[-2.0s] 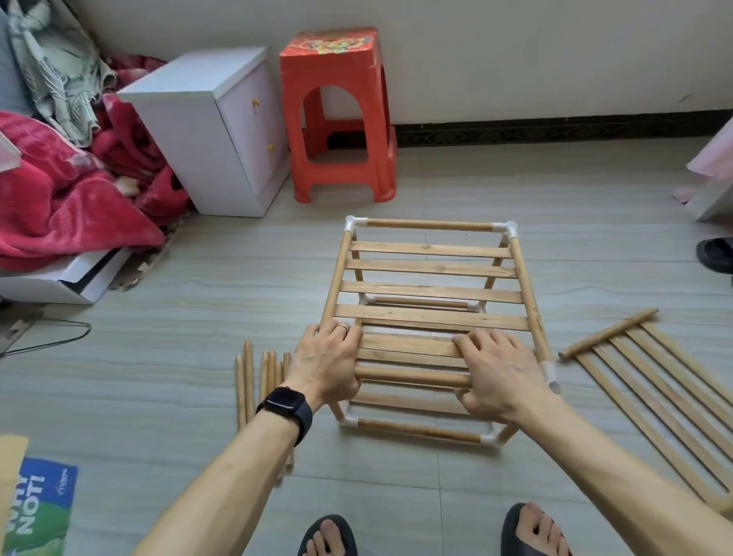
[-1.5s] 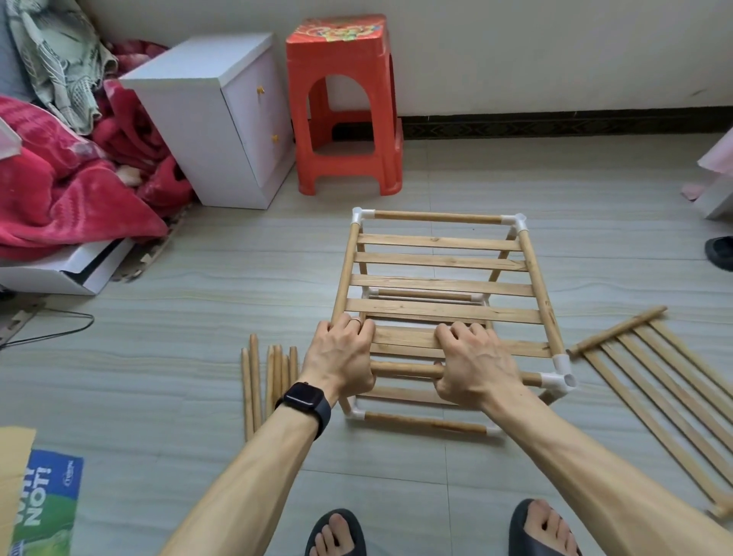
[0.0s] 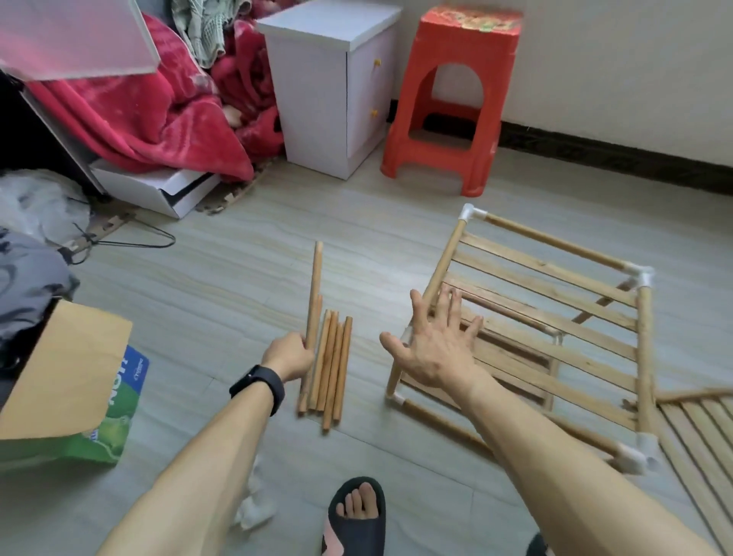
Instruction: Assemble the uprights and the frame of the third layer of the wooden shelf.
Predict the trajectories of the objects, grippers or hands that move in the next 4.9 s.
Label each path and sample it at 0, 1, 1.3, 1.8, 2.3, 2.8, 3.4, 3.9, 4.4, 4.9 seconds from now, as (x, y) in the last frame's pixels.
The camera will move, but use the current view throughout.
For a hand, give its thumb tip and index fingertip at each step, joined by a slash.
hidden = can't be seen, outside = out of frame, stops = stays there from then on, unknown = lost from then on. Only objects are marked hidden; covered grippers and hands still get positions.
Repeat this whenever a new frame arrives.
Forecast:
wooden slatted shelf frame: (538, 332) (630, 397) (630, 397) (630, 397) (569, 349) (554, 348) (549, 342) (548, 328) (541, 312) (539, 307)
long wooden rod: (314, 300) (595, 314) (544, 313) (508, 318) (525, 341) (506, 364) (518, 363) (511, 350) (469, 239) (469, 239)
wooden rod: (333, 376) (333, 376) (333, 376) (333, 376) (333, 376) (333, 376) (333, 376) (333, 376) (333, 376) (336, 361)
left hand: (310, 347)/(307, 353) (476, 357)/(482, 347) (465, 359)/(469, 347) (527, 131)/(536, 213) (531, 195)/(529, 235) (549, 226)/(530, 261) (550, 206)/(536, 267) (570, 223)/(548, 273) (406, 281)/(392, 290) (329, 412)/(324, 401)
right hand: (383, 334)/(415, 289) (568, 287)/(560, 312) (527, 285)/(531, 303) (450, 286)/(456, 294) (444, 386)/(459, 395) (449, 386)/(462, 402) (443, 401)/(448, 377) (457, 375)/(454, 379) (435, 351)/(447, 339) (431, 328)/(440, 329)

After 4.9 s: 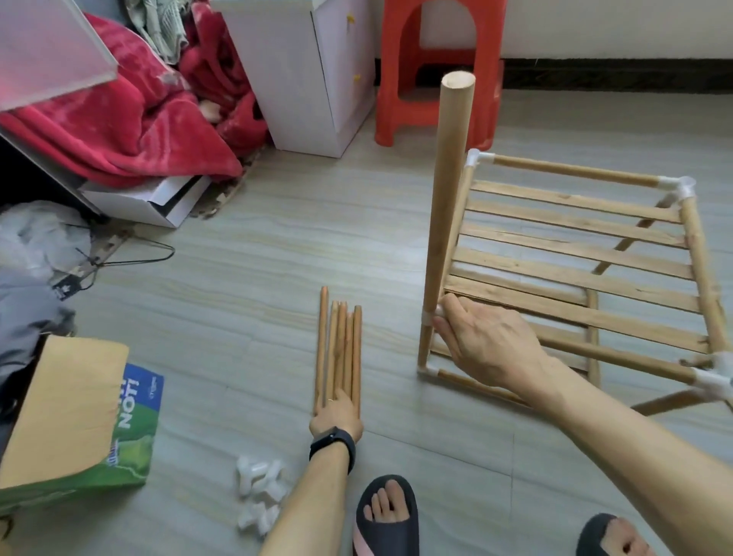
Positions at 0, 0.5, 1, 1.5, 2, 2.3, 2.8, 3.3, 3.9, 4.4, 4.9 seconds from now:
wooden slatted shelf frame: (567, 269) (567, 272) (539, 268) stops
long wooden rod: (446, 195) (446, 195) (446, 195) (446, 195) (446, 195) (446, 195) (446, 195) (446, 195) (446, 195) (442, 226) (437, 221)
wooden rod: (348, 358) (343, 361) (326, 313) (376, 369) (394, 396) (387, 377) (371, 371) (372, 380) (519, 404) outside outside
long wooden rod: (322, 347) (322, 347) (322, 347) (322, 347) (310, 348) (317, 343) (320, 351) (315, 354) (360, 360) stops
left hand: (346, 414)/(341, 402) (332, 395)/(327, 407) (319, 413)/(327, 395) (406, 482)/(401, 455) (318, 404)/(300, 397) (313, 393)/(302, 392) (319, 410)/(322, 411) (313, 411)/(306, 406) (420, 341)/(400, 300) (448, 299)/(439, 296) (441, 298)/(435, 296)
right hand: (436, 317)/(448, 316) (436, 319)/(450, 318) (424, 363)/(443, 321) (362, 386)/(377, 365) (392, 393)/(401, 405) (387, 379)/(398, 386) (376, 398)/(388, 389) (375, 415)/(389, 406) (548, 402)/(591, 429) outside outside

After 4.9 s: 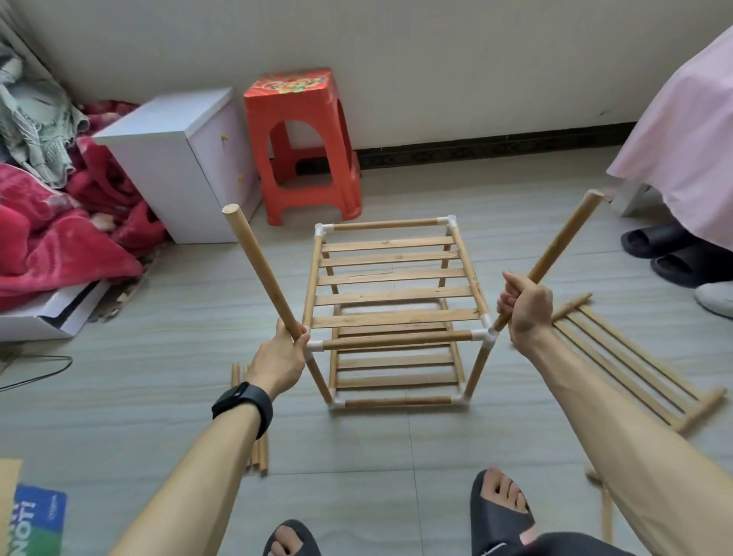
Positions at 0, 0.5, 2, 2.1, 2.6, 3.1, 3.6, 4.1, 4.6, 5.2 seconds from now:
wooden slatted shelf frame: (395, 296) (395, 296) (410, 296) (404, 296) (405, 294) (407, 293) (405, 292) (402, 291) (396, 291) (395, 308)
long wooden rod: (267, 275) (266, 274) (258, 275) (259, 274) (266, 280) (137, 185) (258, 395) (290, 442) stops
wooden rod: (543, 264) (518, 285) (512, 270) stops
wooden rod: (263, 453) (263, 453) (263, 453) (263, 453) (263, 453) (263, 453) (263, 453) (263, 453) (256, 396) (252, 307)
left hand: (304, 330)/(301, 331) (302, 328)/(295, 328) (306, 279)/(288, 303) (309, 282)/(286, 303) (310, 276)/(301, 313) (186, 147)/(179, 158) (267, 371)/(266, 369) (281, 415)/(270, 405) (256, 442)/(251, 431) (269, 344)/(261, 331)
right hand: (504, 276)/(513, 296) (486, 298)/(487, 317) (315, 350)/(338, 354) (310, 362)/(343, 355) (307, 369)/(350, 360) (312, 365)/(347, 362) (285, 350)/(298, 316) (292, 360)/(308, 333) (292, 358)/(308, 333) (355, 385)/(347, 337)

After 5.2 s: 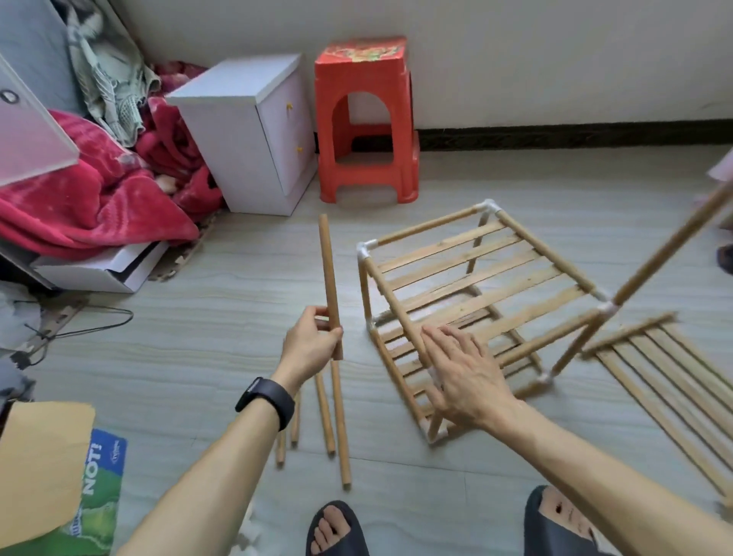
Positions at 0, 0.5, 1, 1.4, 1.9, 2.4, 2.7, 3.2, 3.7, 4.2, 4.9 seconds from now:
wooden slatted shelf frame: (475, 304) (474, 319) (469, 318) (465, 311) (473, 314) (477, 322) (483, 313) (495, 312) (498, 302) (485, 292) (491, 312)
wooden rod: (330, 287) (676, 350) outside (729, 314) (707, 324) (681, 254) (621, 164) stops
wooden rod: (325, 413) (325, 413) (325, 413) (325, 413) (325, 413) (325, 413) (325, 413) (325, 413) (325, 413) (322, 390) (374, 252)
left hand: (339, 326)/(331, 311) (537, 390)/(542, 358) (477, 371)/(486, 325) (466, 368)/(485, 322) (476, 372)/(494, 322) (434, 344)/(426, 320) (451, 357)/(448, 334) (472, 370)/(474, 348) (392, 346)/(389, 323) (333, 427)/(316, 429) (377, 316)/(375, 315)
right hand: (428, 380)/(420, 328) (604, 308)/(593, 326) (692, 287)/(717, 321) (671, 285)/(704, 318) (648, 304)/(659, 339) (594, 289)/(654, 260) (456, 432)/(460, 398) (591, 398)/(573, 359) (453, 349)/(451, 316) (439, 346)/(448, 318) (459, 325)/(458, 310)

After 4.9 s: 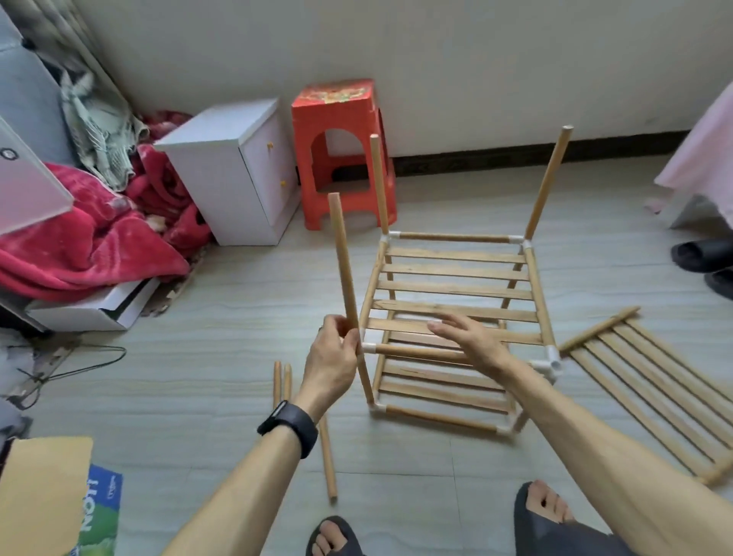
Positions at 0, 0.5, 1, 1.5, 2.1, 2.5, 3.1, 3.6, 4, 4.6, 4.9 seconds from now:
wooden slatted shelf frame: (456, 315) (451, 306) (453, 304) (453, 301) (454, 313) (456, 314) (443, 296) (442, 301) (459, 318) (466, 316) (472, 319)
wooden rod: (345, 269) (712, 325) (666, 298) (602, 298) (621, 297) stops
wooden rod: (286, 384) (286, 384) (286, 384) (286, 384) (286, 384) (286, 384) (286, 384) (292, 390) (385, 283) (490, 318) (453, 319)
long wooden rod: (276, 386) (276, 386) (276, 386) (276, 386) (276, 386) (276, 386) (276, 386) (265, 406) (227, 425) stops
left hand: (354, 327)/(353, 326) (513, 362)/(494, 321) (517, 346)/(475, 314) (521, 355)/(474, 318) (460, 362)/(458, 346) (368, 343)/(362, 335) (290, 442)/(282, 436) (302, 428)/(299, 438) (359, 349)/(357, 344) (402, 394)/(407, 335) (399, 395)/(399, 338)
right hand: (427, 329)/(428, 316) (664, 289)/(688, 326) (625, 281)/(641, 305) (559, 299)/(570, 326) (577, 290)/(573, 319) (504, 371)/(515, 372) (346, 368)/(346, 334) (347, 373)/(352, 348) (374, 338)/(380, 332) (484, 274)/(501, 305) (438, 284)/(454, 312)

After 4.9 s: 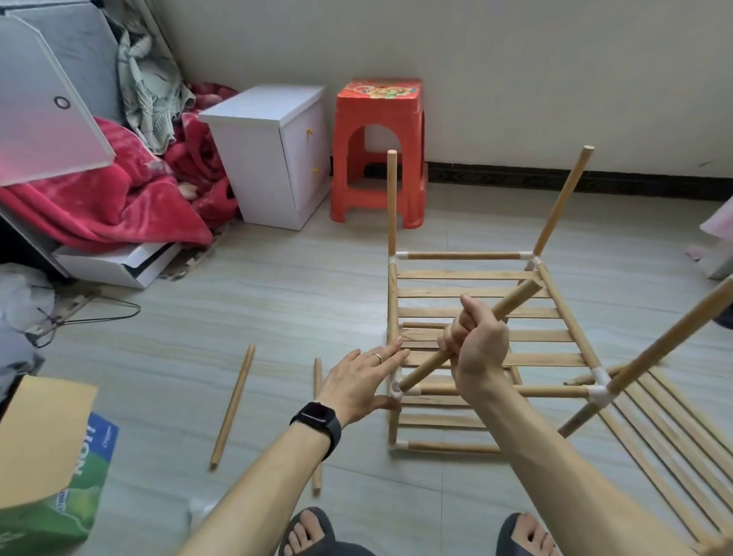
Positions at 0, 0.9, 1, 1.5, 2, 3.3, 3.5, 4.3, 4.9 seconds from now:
wooden slatted shelf frame: (487, 338) (477, 338) (482, 338) (491, 339) (492, 331) (475, 312) (478, 314) (485, 343) (485, 343)
wooden rod: (470, 336) (406, 330) (409, 334) (404, 348) (408, 331) (390, 297) stops
white plastic corner connector: hidden hidden hidden hidden hidden hidden hidden (381, 272) (432, 221)
left hand: (400, 403)/(408, 345) (397, 402)/(400, 360) (388, 381)/(396, 346) (442, 251)/(430, 301) (425, 242)/(412, 287) (232, 508)/(241, 496) (242, 505)/(255, 495) (365, 258)/(357, 241) (404, 228)/(400, 215)
right hand: (460, 297)/(473, 328) (375, 315)/(384, 342) (375, 336)/(388, 358) (429, 397)/(443, 406) (432, 390)/(438, 396) (415, 360)/(428, 364) (419, 361)/(430, 365) (380, 302)/(396, 274) (447, 229)/(424, 227)

